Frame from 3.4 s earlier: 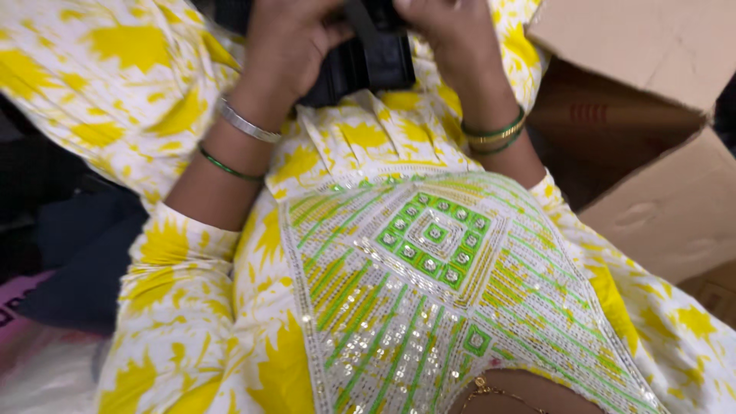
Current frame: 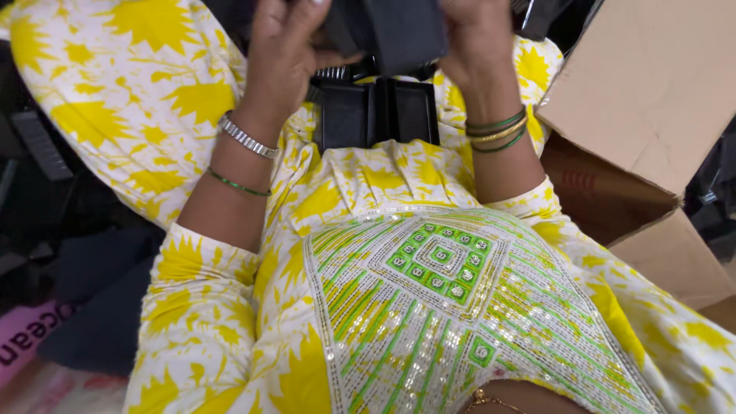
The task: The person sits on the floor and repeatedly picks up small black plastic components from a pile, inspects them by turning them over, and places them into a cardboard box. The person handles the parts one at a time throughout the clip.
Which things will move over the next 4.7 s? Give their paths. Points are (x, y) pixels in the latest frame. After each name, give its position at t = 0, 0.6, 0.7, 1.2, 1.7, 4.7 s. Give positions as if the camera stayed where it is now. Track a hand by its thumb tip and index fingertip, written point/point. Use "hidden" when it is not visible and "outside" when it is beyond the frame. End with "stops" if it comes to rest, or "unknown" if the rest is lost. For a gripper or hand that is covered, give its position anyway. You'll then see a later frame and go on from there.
black plastic case: (389, 30) (383, 45) (384, 54) (390, 47) (381, 49) (371, 77)
left hand: outside (357, 23)/(361, 16) (369, 31)/(368, 21) (379, 45)/(369, 35) (355, 30)/(356, 26) unknown
right hand: outside (393, 35)/(382, 19) (392, 31)/(379, 23) (368, 67)/(380, 23) (408, 33)/(395, 26) (365, 109)/(373, 53)

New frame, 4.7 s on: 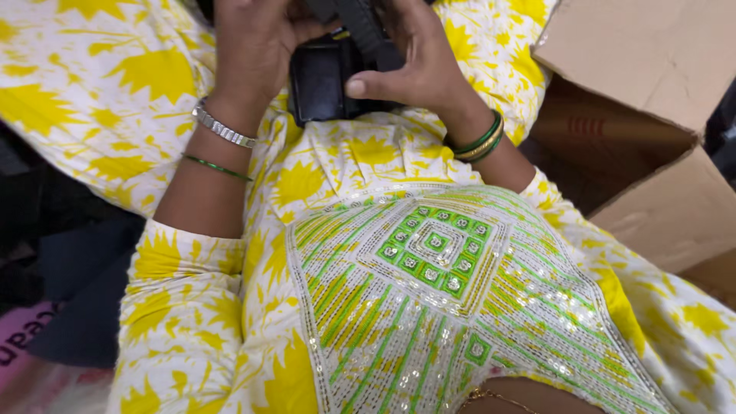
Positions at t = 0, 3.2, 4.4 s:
right hand: (358, 64)/outside outside (364, 88)/(344, 1)

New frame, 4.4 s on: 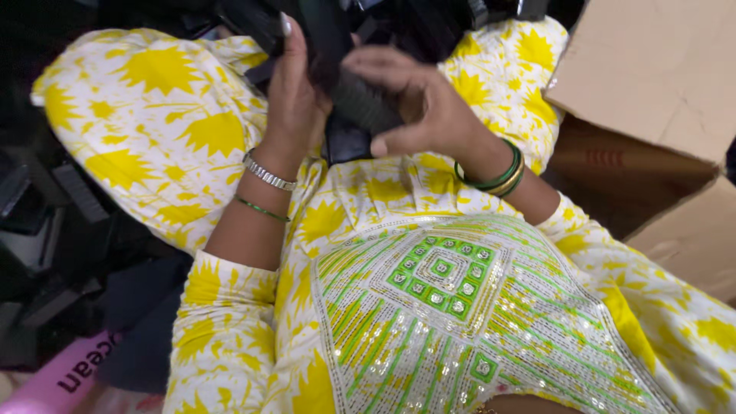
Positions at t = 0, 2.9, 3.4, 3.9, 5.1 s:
black plastic case: hidden hidden hidden (344, 18) (332, 52)
left hand: (291, 33)/(333, 22) (247, 19)/(250, 21) (259, 20)/(260, 9) (290, 29)/(302, 8) (265, 27)/(286, 8)

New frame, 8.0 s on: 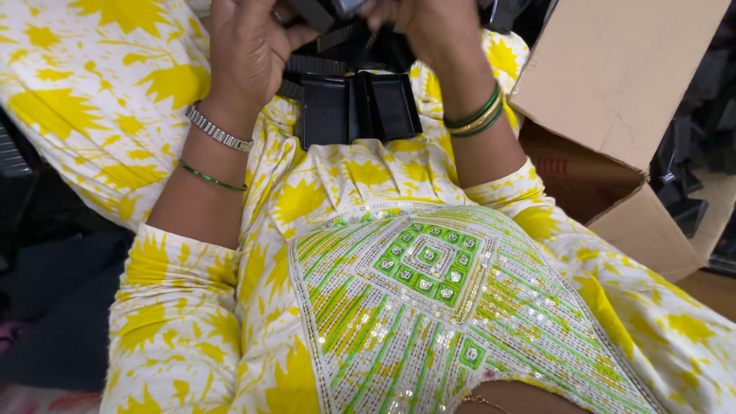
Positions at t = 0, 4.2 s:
black plastic case: (328, 10) (309, 57)

